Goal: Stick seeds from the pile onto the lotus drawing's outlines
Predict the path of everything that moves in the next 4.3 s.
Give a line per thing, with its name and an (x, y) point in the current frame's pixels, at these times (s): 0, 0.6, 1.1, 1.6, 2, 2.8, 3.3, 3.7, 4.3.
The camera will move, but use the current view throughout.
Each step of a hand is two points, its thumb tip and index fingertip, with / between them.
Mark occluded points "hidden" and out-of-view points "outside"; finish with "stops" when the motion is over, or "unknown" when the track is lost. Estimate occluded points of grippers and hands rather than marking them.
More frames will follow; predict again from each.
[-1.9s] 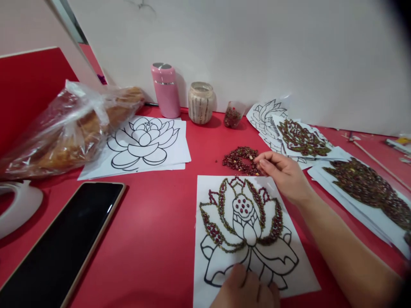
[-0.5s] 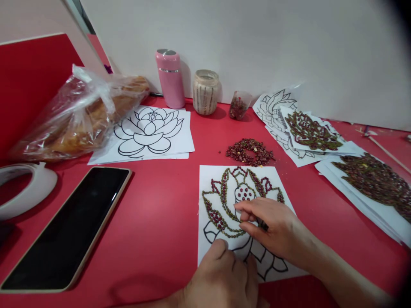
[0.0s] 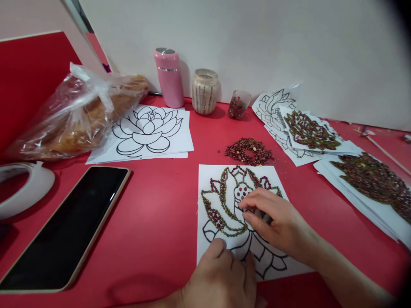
small seed: (240, 207) hidden hidden hidden (240, 218) (234, 215) (235, 216) (237, 218) (225, 231)
left hand: (270, 290)/(253, 257) (270, 292)/(255, 257) (271, 294)/(255, 259) (274, 292)/(266, 257) (224, 196)/(245, 205) (220, 201)/(243, 208) (240, 219)/(261, 220) (256, 298)/(254, 273) (249, 295)/(246, 256)
right hand: (249, 214)/(241, 210) (248, 219)/(244, 224) (248, 217)/(246, 219) (253, 211)/(250, 206) (252, 227)/(243, 218) (245, 218)/(238, 216) (245, 223)/(239, 224) (244, 219)/(243, 222) (233, 227)/(231, 236)

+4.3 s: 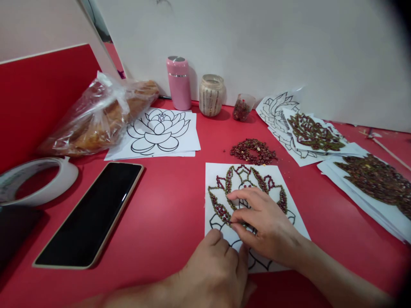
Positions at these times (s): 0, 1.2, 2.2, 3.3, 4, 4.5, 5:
small seed: hidden hidden hidden hidden (264, 162) (255, 154) (263, 156)
left hand: (253, 281)/(250, 248) (250, 266)/(246, 246) (239, 241)/(243, 247) (242, 251)/(245, 245) (249, 272)/(248, 247) (254, 275)/(246, 247) (250, 276)/(249, 248)
right hand: (238, 219)/(236, 227) (243, 216)/(232, 198) (255, 145)/(250, 146) (258, 137)/(256, 140) (270, 164)/(265, 162) (258, 155)/(254, 154) (267, 161)/(262, 158)

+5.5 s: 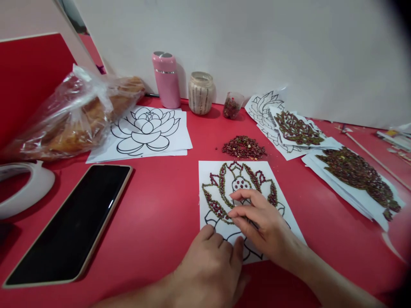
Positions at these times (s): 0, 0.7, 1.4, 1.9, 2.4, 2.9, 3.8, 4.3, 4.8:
left hand: (248, 272)/(245, 242) (248, 273)/(243, 241) (248, 269)/(242, 242) (237, 249)/(239, 241) (231, 240)/(238, 242) (231, 238)/(233, 249) (247, 269)/(243, 241) stops
right hand: (240, 217)/(231, 218) (240, 218)/(229, 213) (233, 215)/(225, 199) (259, 167)/(252, 160) (250, 145)/(248, 149) (244, 143)/(244, 146) (239, 217)/(237, 222) (240, 216)/(232, 210) (237, 214)/(227, 202)

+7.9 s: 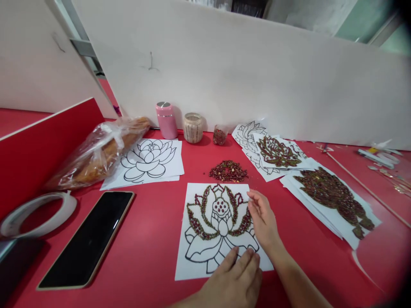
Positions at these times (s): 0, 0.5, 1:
right hand: (251, 203)/(248, 195) (245, 195)/(243, 187) (227, 180)/(224, 178)

